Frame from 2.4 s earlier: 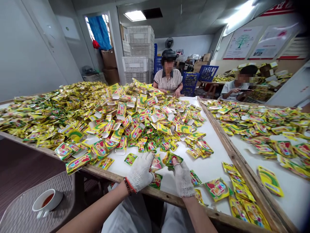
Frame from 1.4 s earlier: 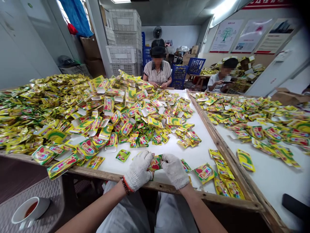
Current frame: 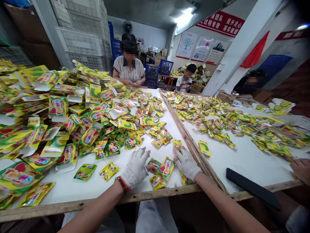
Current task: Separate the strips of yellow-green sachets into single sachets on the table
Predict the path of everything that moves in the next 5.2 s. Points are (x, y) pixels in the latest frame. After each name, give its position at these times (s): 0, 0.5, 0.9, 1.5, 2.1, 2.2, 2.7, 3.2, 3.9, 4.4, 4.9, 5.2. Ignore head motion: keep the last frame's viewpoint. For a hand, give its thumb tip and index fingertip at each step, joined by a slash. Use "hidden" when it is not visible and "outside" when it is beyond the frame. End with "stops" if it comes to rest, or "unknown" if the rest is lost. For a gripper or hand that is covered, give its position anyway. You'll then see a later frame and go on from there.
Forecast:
bunch of yellow-green sachets: hidden hidden hidden (142, 156) (154, 156) (164, 157) (166, 160) (156, 160) hidden hidden hidden hidden
small yellow-green carton: hidden hidden hidden hidden hidden hidden hidden (140, 163) (145, 171) (141, 175) (183, 143) (206, 126)
left hand: (153, 166)/(150, 153) (128, 146)/(128, 142) (134, 150)/(131, 146) (132, 150)/(131, 139) (140, 155)/(139, 149) (133, 153)/(133, 150) (132, 130)/(134, 128) (138, 170)/(139, 153) (137, 178)/(142, 162) (138, 183)/(142, 165) (112, 161)/(115, 160) (109, 160)/(112, 155)
right hand: (175, 160)/(174, 150) (144, 141)/(141, 138) (146, 151)/(146, 145) (142, 156)/(143, 154) (155, 156)/(155, 153) (163, 157)/(164, 157) (167, 159)/(166, 158) (156, 157)/(154, 156) (153, 163)/(151, 165) (149, 175)/(144, 177) unknown

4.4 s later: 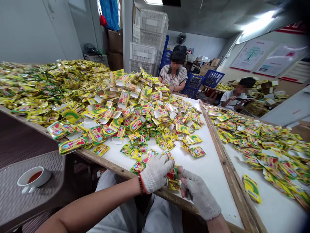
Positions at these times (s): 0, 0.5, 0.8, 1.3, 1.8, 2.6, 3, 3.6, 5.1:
small yellow-green carton: (173, 172) (229, 163) (271, 157) hidden hidden hidden hidden hidden hidden
bunch of yellow-green sachets: hidden hidden hidden (168, 158) (167, 158) (172, 169) (175, 163) (174, 164) hidden
small yellow-green carton: hidden hidden hidden hidden hidden hidden (155, 155) (160, 163) hidden
left hand: (166, 178)/(174, 164) (148, 149)/(150, 149) (145, 147)/(148, 145) (152, 144)/(152, 145) (164, 157)/(161, 159) (146, 156)/(152, 151) (147, 159)/(154, 148) (153, 168)/(159, 157) (161, 146)/(158, 145)

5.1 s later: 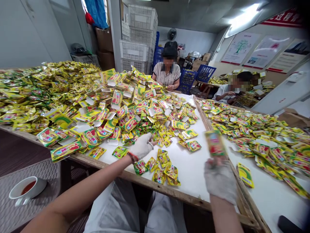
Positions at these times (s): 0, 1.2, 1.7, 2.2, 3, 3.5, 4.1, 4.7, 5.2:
small yellow-green carton: hidden hidden (132, 123) (149, 159) (158, 160) (222, 126) hidden hidden hidden
left hand: (157, 144)/(154, 143) (161, 154)/(155, 153) (130, 130)/(129, 118) (145, 165)/(151, 151) (151, 170)/(156, 157) (141, 137)/(140, 137) (142, 139)/(140, 141) (157, 153)/(153, 154) (132, 115)/(127, 109)

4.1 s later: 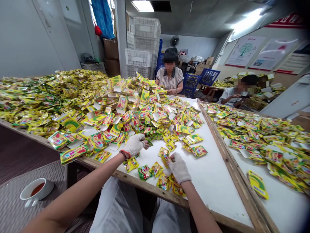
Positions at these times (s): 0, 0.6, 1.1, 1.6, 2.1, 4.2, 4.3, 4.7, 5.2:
bunch of yellow-green sachets: (166, 157) (165, 159) (168, 162) (170, 162) hidden hidden hidden hidden hidden
small yellow-green carton: hidden hidden hidden (155, 161) (161, 168) hidden hidden hidden hidden
bunch of yellow-green sachets: hidden hidden hidden hidden hidden (158, 156) (158, 156) (162, 157) (165, 162)
left hand: (147, 143)/(145, 145) (162, 158)/(158, 158) (137, 119)/(133, 114) (152, 167)/(155, 149) (154, 173)/(159, 162) (158, 153)/(157, 152) unknown
right hand: (168, 161)/(170, 160) (165, 160)/(163, 156) (168, 160)/(166, 158) (168, 159)/(165, 157) (168, 165)/(165, 165) (183, 155)/(181, 152) (169, 153)/(167, 148) (168, 155)/(171, 160) (164, 161)/(165, 159)

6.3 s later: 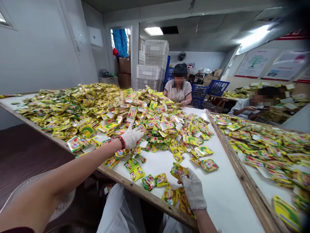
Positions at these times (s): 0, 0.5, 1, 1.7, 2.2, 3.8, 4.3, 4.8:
small yellow-green carton: (141, 129) (160, 173) (167, 174) (178, 176) hidden hidden hidden hidden
bunch of yellow-green sachets: hidden hidden hidden hidden (158, 171) (165, 162) (167, 162) (179, 169)
left hand: (137, 147)/(145, 137) (157, 177)/(160, 165) (163, 181)/(167, 167) (174, 180)/(172, 164) (158, 174)/(158, 170) (164, 161)/(160, 161) (166, 162)/(165, 164) (128, 141)/(133, 133)
right hand: (179, 169)/(179, 171) (183, 170)/(182, 174) (177, 174)/(174, 175) (185, 176)/(183, 182) (176, 157)/(172, 152) (168, 163)/(171, 170) (168, 166)/(167, 167) (177, 165)/(178, 166)

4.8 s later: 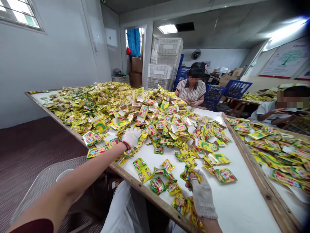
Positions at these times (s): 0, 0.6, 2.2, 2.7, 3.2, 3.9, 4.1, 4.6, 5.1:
small yellow-green carton: hidden (171, 171) (222, 167) hidden hidden hidden hidden hidden hidden
bunch of yellow-green sachets: hidden hidden hidden (192, 161) (180, 167) (179, 176) (180, 177) (195, 182) (196, 184)
left hand: (137, 140)/(143, 133) (167, 176)/(172, 164) (174, 163)/(170, 163) (158, 150)/(155, 143) (173, 164)/(171, 161) (151, 147)/(147, 138) (146, 141)/(141, 135) (157, 164)/(171, 161) (172, 157)/(174, 153)

